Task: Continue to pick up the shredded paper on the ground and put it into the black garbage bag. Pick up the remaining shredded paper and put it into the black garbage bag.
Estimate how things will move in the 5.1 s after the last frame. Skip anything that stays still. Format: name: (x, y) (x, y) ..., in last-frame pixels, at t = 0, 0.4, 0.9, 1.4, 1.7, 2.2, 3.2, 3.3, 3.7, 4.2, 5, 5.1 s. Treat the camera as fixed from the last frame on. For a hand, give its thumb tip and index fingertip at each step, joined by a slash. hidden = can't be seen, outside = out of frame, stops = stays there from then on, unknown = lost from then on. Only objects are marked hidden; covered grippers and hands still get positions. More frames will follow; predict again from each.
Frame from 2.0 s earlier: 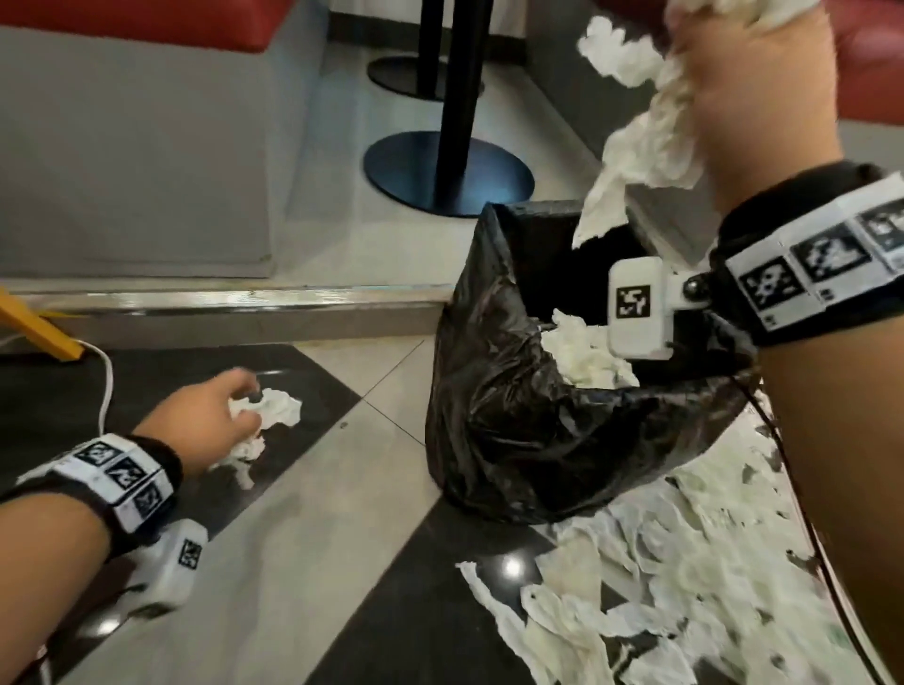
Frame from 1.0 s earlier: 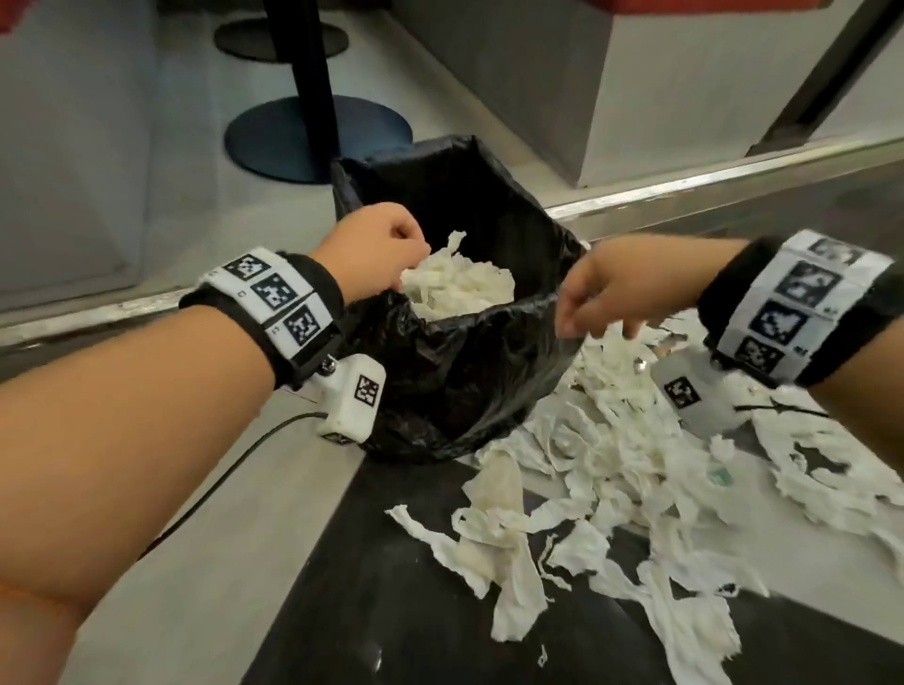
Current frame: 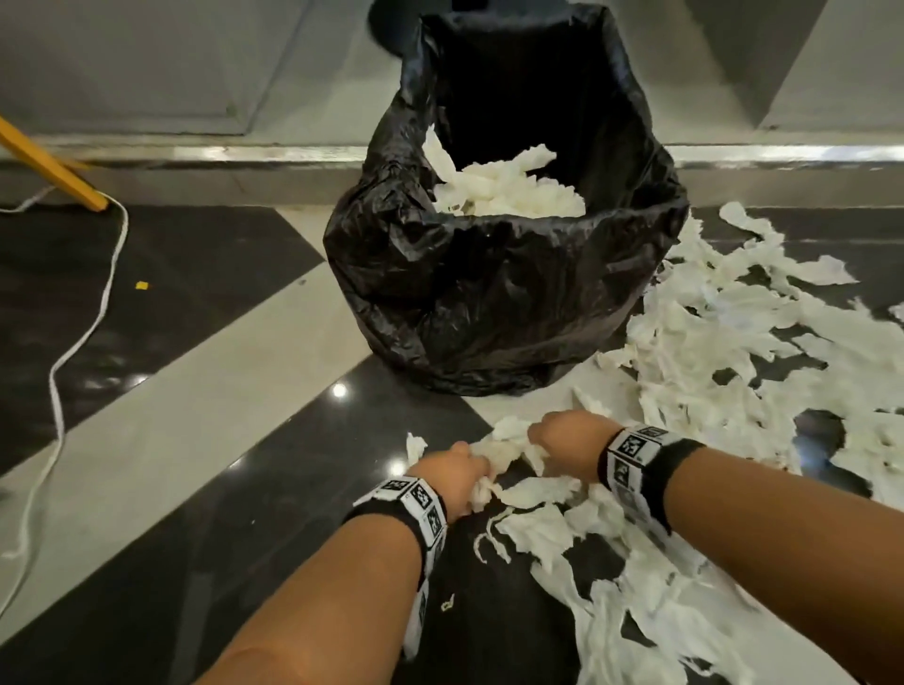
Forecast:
bunch of white paper strips: (492, 455) (475, 445) (477, 437) (505, 501) (509, 485) (476, 469) (494, 164) (497, 172) stops
small white paper wad: hidden hidden hidden (566, 624) (566, 624) (572, 661) (525, 345) (533, 275) (414, 2) hidden hidden hidden
small handful of white paper shreds: hidden hidden hidden hidden hidden hidden hidden hidden hidden (594, 508) (649, 433) (669, 432)
left hand: (464, 499)/(483, 474) (470, 446)/(469, 451) (464, 459)/(458, 458) (484, 512)/(500, 476) (514, 567)/(561, 517) (442, 511)/(445, 500) (515, 103)/outside (469, 104)/outside (377, 368)/(373, 372) (579, 493)/(576, 486) (637, 465)/(639, 447) (645, 442)/(650, 428)
right hand: (541, 459)/(538, 439) (558, 413)/(559, 393) (583, 662)/(505, 573) (575, 407)/(567, 384) (615, 414)/(614, 381) (598, 669)/(547, 640) (519, 364)/(502, 347) (523, 290)/(512, 276) (487, 93)/outside (787, 401)/(776, 408) (741, 538)/(678, 462) (734, 521)/(668, 461)

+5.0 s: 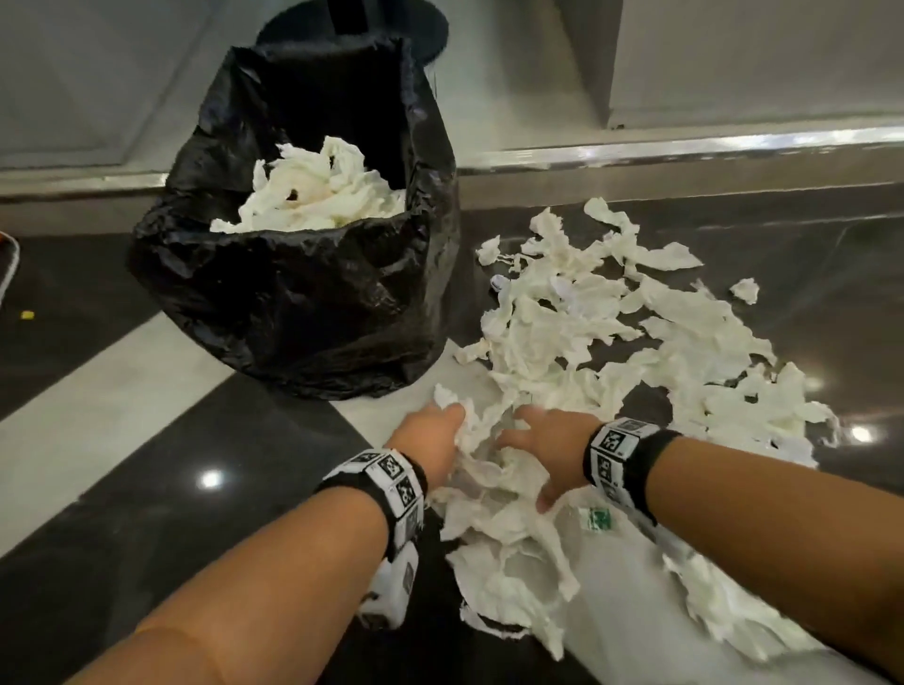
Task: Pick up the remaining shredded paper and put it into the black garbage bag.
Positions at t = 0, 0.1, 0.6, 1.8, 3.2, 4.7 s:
small handful of white paper shreds: (466, 419) (471, 417) (372, 445) (315, 440) (229, 137) hidden
handful of shredded white paper: (506, 530) (501, 535) (477, 511) (457, 491) (456, 164) (330, 182)
large handful of shredded white paper: (749, 417) (749, 417) (749, 417) (749, 417) hidden (729, 538)
left hand: (451, 450)/(459, 433) (445, 427)/(455, 414) (369, 418)/(358, 427) (311, 417)/(323, 402) (257, 137)/(240, 124) (541, 451)/(543, 432)
right hand: (544, 510)/(504, 444) (540, 494)/(495, 444) (483, 458)/(484, 454) (464, 534)/(440, 482) (411, 169)/(413, 161) (705, 577)/(690, 558)

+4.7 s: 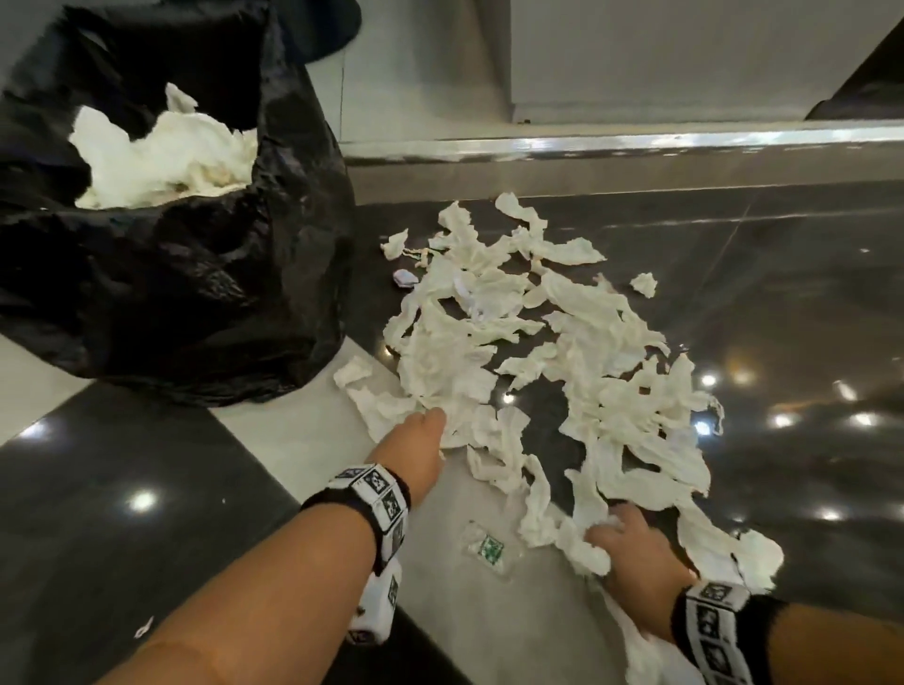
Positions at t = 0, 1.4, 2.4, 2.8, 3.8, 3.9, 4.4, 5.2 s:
white paper scraps with wrapper: (388, 412) (399, 479) outside (161, 145) hidden hidden hidden hidden
large handful of shredded white paper: (621, 530) (557, 454) (512, 291) outside (169, 144) stops
bunch of torn white paper: (445, 360) (445, 360) (445, 360) (445, 360) (445, 360) (459, 357) (450, 387) (416, 374)
bunch of torn white paper: hidden hidden hidden hidden (576, 440) (576, 440) (576, 440) (693, 370)
left hand: (430, 451)/(435, 431) (419, 527)/(426, 512) outside (103, 114)/(113, 112) (426, 269)/(438, 262) (456, 356)/(470, 332) (449, 412)/(462, 411) (452, 395)/(461, 394)
right hand: (585, 572)/(575, 554) (566, 477)/(569, 469) (501, 339)/(444, 297) outside (626, 529)/(634, 480) (602, 513)/(597, 470) (575, 483)/(539, 410) (686, 370)/(681, 358)

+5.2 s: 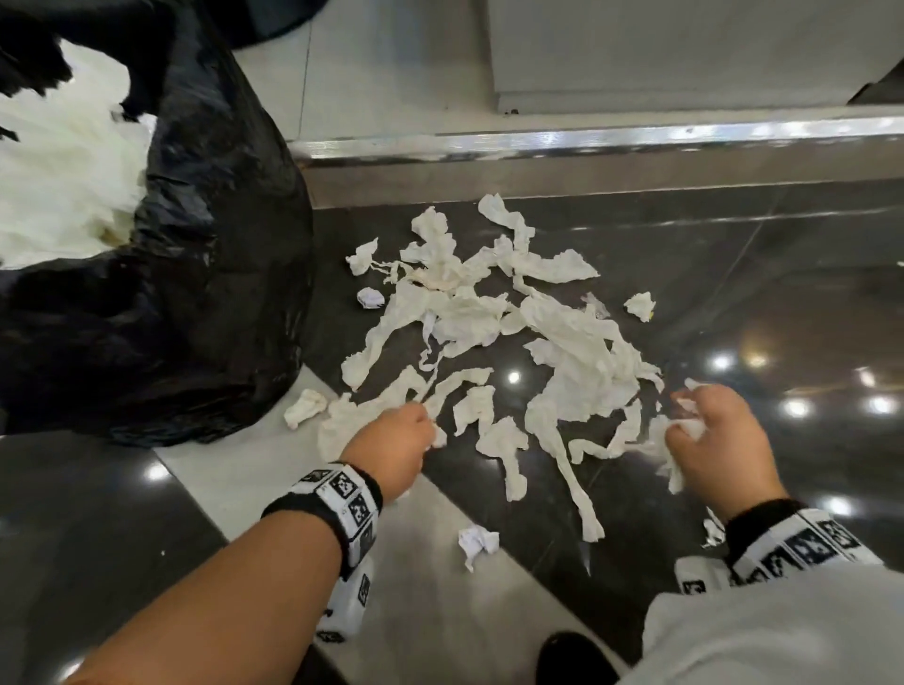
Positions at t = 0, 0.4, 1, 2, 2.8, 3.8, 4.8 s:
bunch of torn white paper: (374, 412) (369, 440) (366, 430) (349, 425) outside (12, 119) (97, 125)
bunch of torn white paper: (675, 441) (640, 516) (545, 467) (458, 425) (312, 141) (88, 206) (93, 204)
left hand: (407, 445)/(420, 440) (466, 554)/(483, 545) (383, 436)/(316, 369) (324, 431)/(325, 379) outside outside (427, 335)/(427, 310)
right hand: (671, 429)/(666, 413) (638, 507)/(634, 479) (544, 486)/(543, 470) (458, 458)/(444, 430) (360, 203)/(349, 184) (108, 170)/(97, 152) (625, 519)/(566, 445)

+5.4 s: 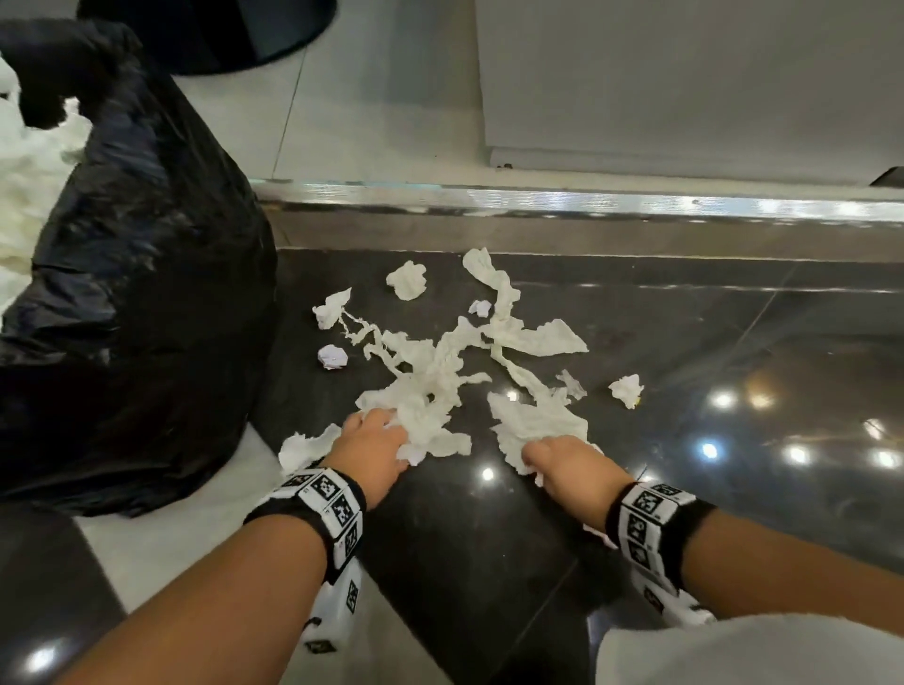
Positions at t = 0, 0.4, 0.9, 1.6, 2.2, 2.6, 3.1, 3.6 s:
handful of white paper scraps: (421, 403) (419, 419) (389, 476) (374, 469) (355, 483) (312, 435) (316, 441) (346, 475)
wad of shredded white paper: (540, 424) (525, 413) (498, 455) (468, 490) (499, 444) (517, 407) (521, 413) (445, 474)
left hand: (401, 461)/(402, 442) (380, 439)/(398, 424) (368, 569)/(377, 503) (362, 505)/(360, 465) (333, 518)/(345, 487) (335, 438)/(305, 443) (310, 448)/(305, 454) (334, 491)/(353, 436)
right hand: (548, 472)/(529, 463) (536, 360)/(548, 389) (509, 459)/(493, 453) (471, 522)/(458, 511) (489, 460)/(472, 436) (512, 424)/(513, 416) (508, 410)/(510, 397) (450, 478)/(435, 471)

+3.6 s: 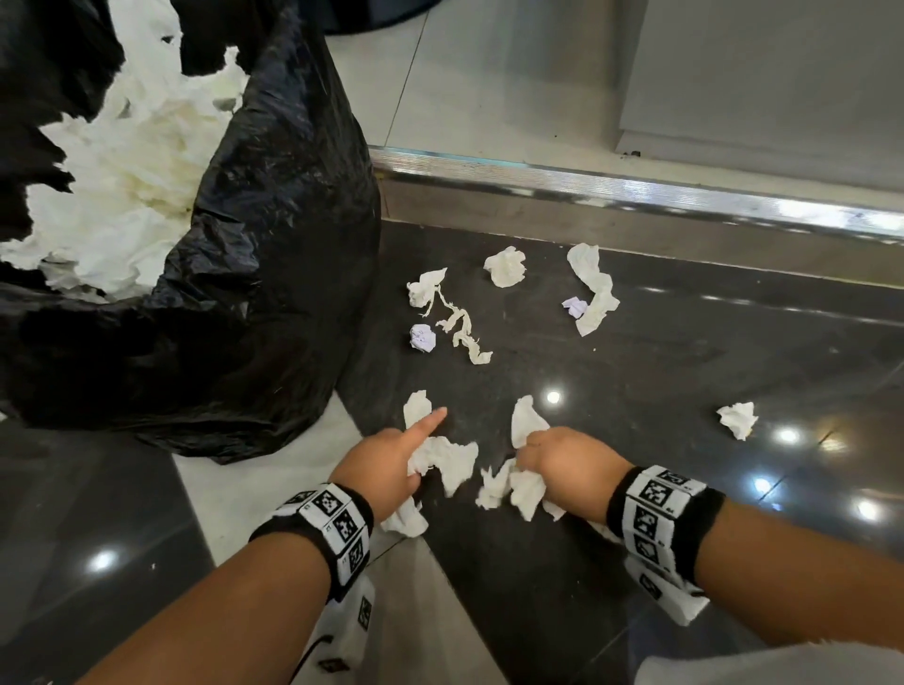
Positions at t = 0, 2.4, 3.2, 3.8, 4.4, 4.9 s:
handful of white paper scraps: (428, 459) (155, 206) hidden hidden hidden hidden
wad of shredded white paper: (520, 473) outside (130, 206) stops
small twisted paper scraps: (442, 316) (442, 316) (440, 310) (438, 306) (460, 349) hidden
torn white paper strip and scraps: (592, 288) (592, 288) (592, 288) (581, 271) (531, 273) (524, 324)
left hand: (414, 472)/(437, 420) outside (479, 289)/(479, 265) (441, 337)/(441, 335) (455, 330)/(441, 321) (453, 383)/(449, 388)
right hand: (534, 481)/(517, 470) outside (594, 283)/(597, 269) (554, 320)/(554, 293) (528, 230)/(531, 232) (504, 292)/(504, 299)

